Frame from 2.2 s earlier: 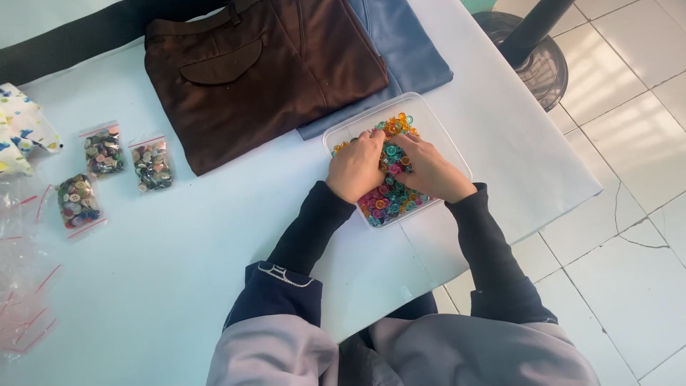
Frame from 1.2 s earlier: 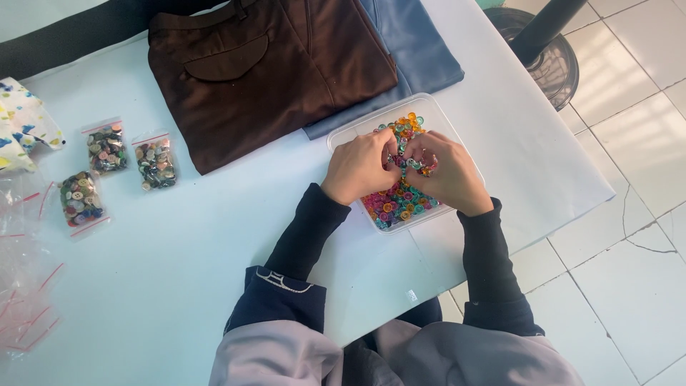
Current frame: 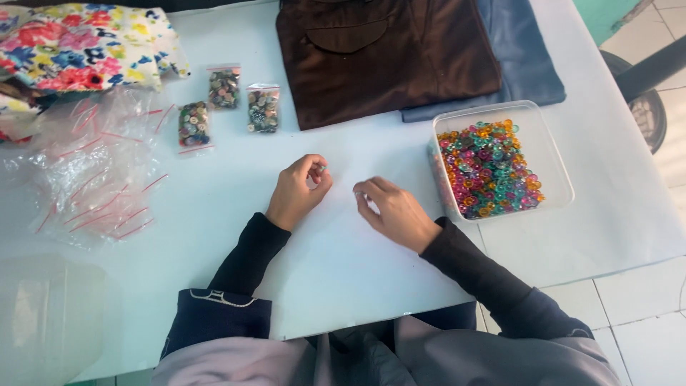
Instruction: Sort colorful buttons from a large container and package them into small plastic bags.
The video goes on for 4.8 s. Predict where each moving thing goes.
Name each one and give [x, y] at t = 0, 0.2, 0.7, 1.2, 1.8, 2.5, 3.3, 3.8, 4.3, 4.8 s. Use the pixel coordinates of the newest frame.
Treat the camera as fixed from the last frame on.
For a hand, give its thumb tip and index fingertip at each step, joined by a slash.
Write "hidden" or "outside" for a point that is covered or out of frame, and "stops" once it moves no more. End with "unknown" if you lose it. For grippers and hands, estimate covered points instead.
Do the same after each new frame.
teal translucent button: [359, 191] [359, 182] [358, 163] stops
left hand: [326, 173]/[325, 167] [339, 176]/[337, 173] [335, 172]/[332, 165] [332, 177]/[333, 166] [330, 178]/[332, 164] [485, 171]/[494, 140] [493, 131]/[503, 127] [515, 141]/[514, 123] [508, 141]/[492, 146] [515, 129]/[514, 120]
right hand: [357, 197]/[356, 193] [360, 173]/[358, 169] [358, 162]/[356, 160] [356, 169]/[353, 162] [356, 170]/[352, 157] [501, 173]/[499, 143] [515, 147]/[510, 131] [524, 143]/[509, 133] [511, 151]/[499, 140] [518, 141]/[518, 119]

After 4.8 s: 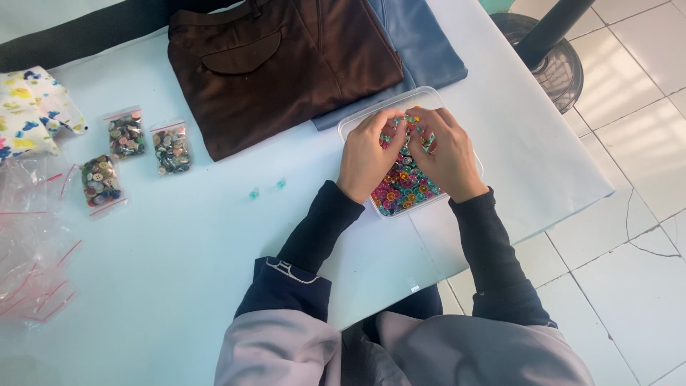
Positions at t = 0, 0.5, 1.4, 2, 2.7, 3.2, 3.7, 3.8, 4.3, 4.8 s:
teal translucent button: [394, 121] [209, 206] [201, 221] [198, 224] [191, 222] [218, 212] [220, 213] [221, 212] [208, 217] [195, 222]
teal translucent button: [413, 119] [256, 218] [231, 213] [218, 210] [214, 211] [244, 202] [247, 198] [248, 197] [236, 203] [224, 210]
left hand: [403, 123]/[402, 114] [217, 209]/[217, 197] [204, 229]/[206, 220] [205, 231]/[203, 219] [203, 226]/[195, 215] [222, 217]/[215, 208] [223, 218]/[215, 210] [224, 218]/[216, 209] [227, 229]/[218, 211] [394, 181]/[393, 147]
right hand: [414, 132]/[407, 113] [256, 222]/[248, 215] [224, 212]/[220, 206] [221, 213]/[212, 202] [225, 210]/[214, 204] [243, 205]/[239, 193] [245, 199]/[244, 194] [245, 199]/[244, 192] [239, 212]/[240, 200] [394, 193]/[383, 141]

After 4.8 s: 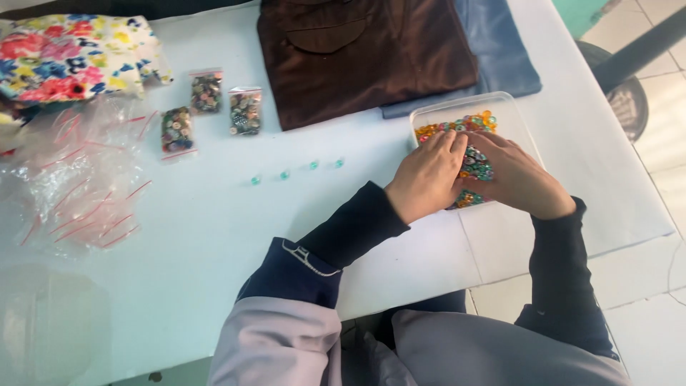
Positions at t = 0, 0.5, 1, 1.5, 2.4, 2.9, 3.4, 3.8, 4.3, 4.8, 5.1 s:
teal translucent button: hidden hidden hidden hidden hidden [464, 135] [404, 152] [359, 164] [308, 178] [312, 176] [314, 177]
teal translucent button: hidden hidden hidden hidden hidden hidden [473, 132] [330, 186] [342, 175] [340, 171] [341, 169]
left hand: [458, 176]/[464, 142] [450, 162]/[459, 135] [454, 144]/[472, 121] [469, 160]/[467, 152] [460, 137]/[469, 124] [466, 141]/[470, 130] [430, 144]/[446, 130] [297, 186]/[301, 173] [311, 184]/[310, 174] [316, 181]/[309, 162] [319, 180]/[310, 164]
right hand: [459, 186]/[456, 134] [455, 179]/[460, 139] [480, 152]/[477, 129] [488, 146]/[483, 121] [486, 155]/[475, 141] [476, 153]/[474, 144] [483, 133]/[474, 125] [331, 194]/[328, 175] [342, 181]/[339, 173] [337, 178]/[335, 161] [334, 172]/[333, 159]

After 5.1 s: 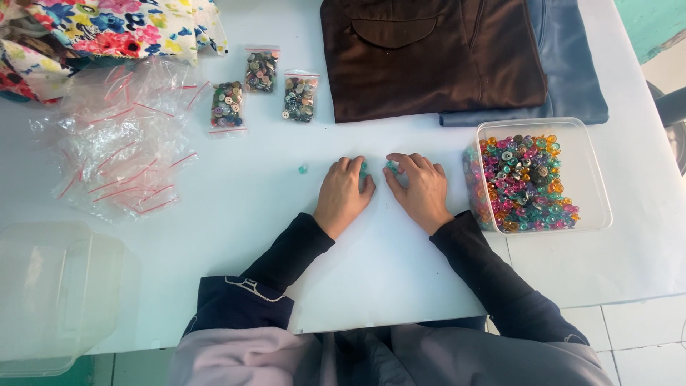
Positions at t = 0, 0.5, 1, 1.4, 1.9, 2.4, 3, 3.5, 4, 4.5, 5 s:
teal translucent button: hidden hidden hidden hidden hidden hidden hidden [507, 149] [301, 166] [298, 171] [296, 176]
teal translucent button: hidden hidden hidden hidden hidden hidden hidden [538, 160] [358, 167] [333, 172] [334, 171]
left hand: [369, 177]/[361, 159] [371, 175]/[361, 160] [374, 180]/[364, 157] [473, 183]/[485, 151] [505, 166]/[511, 165] [520, 154]/[531, 153] [532, 145]/[552, 136] [507, 149]/[510, 142] [301, 169]/[302, 160] [297, 183]/[302, 176] [306, 181]/[300, 162]
right hand: [389, 172]/[389, 159] [388, 172]/[393, 161] [386, 171]/[397, 159] [494, 184]/[495, 170] [508, 200]/[527, 164] [554, 178]/[551, 157] [531, 184]/[529, 172] [539, 172]/[535, 155] [357, 173]/[354, 164] [333, 175]/[334, 167] [330, 175]/[328, 160]

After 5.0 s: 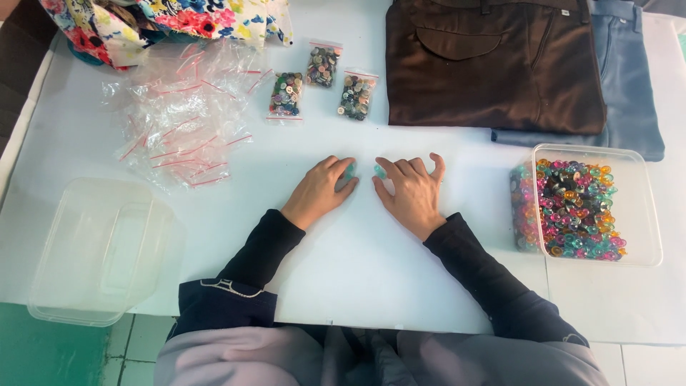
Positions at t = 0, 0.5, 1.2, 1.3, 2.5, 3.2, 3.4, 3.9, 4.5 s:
teal translucent button: hidden hidden hidden hidden hidden hidden hidden [577, 193] [305, 171]
teal translucent button: hidden hidden hidden hidden hidden hidden [582, 216] [483, 196] [355, 171]
left hand: [356, 180]/[352, 161] [354, 175]/[350, 165] [329, 148]/[326, 137] [345, 143]/[346, 135] [547, 202]/[550, 194] [574, 226]/[566, 212] [568, 221]/[567, 213] [592, 198]/[580, 195] [308, 177]/[312, 167]
right hand: [379, 177]/[380, 163] [382, 172]/[383, 167] [406, 165]/[416, 156] [441, 166]/[449, 152] [579, 212]/[583, 186] [592, 223]/[592, 204] [583, 225]/[582, 206] [590, 206]/[590, 189] [357, 176]/[355, 169]

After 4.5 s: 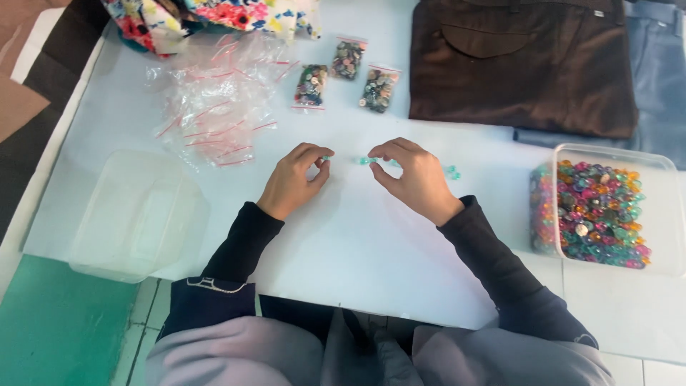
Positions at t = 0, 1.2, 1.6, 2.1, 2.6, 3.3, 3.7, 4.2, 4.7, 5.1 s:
teal translucent button: [373, 160] [337, 157] stops
small clear zip bag: hidden hidden hidden [237, 164] [244, 161] [270, 165] [352, 169] [367, 163] [346, 158] [352, 171]
left hand: [327, 163]/[331, 155] [325, 167]/[323, 147] [256, 171]/[245, 154] [250, 177]/[242, 171] [248, 177]/[241, 169] [264, 183]/[261, 161] [344, 193]/[338, 163] [374, 177]/[371, 139] [362, 173]/[363, 133] [344, 159]/[357, 186]
right hand: [375, 164]/[373, 157] [335, 161]/[333, 148] [285, 180]/[276, 166] [251, 166]/[243, 151] [257, 165]/[249, 143] [284, 180]/[284, 178] [362, 167]/[358, 166] [375, 157]/[369, 159] [363, 166]/[362, 149] [365, 173]/[360, 171]

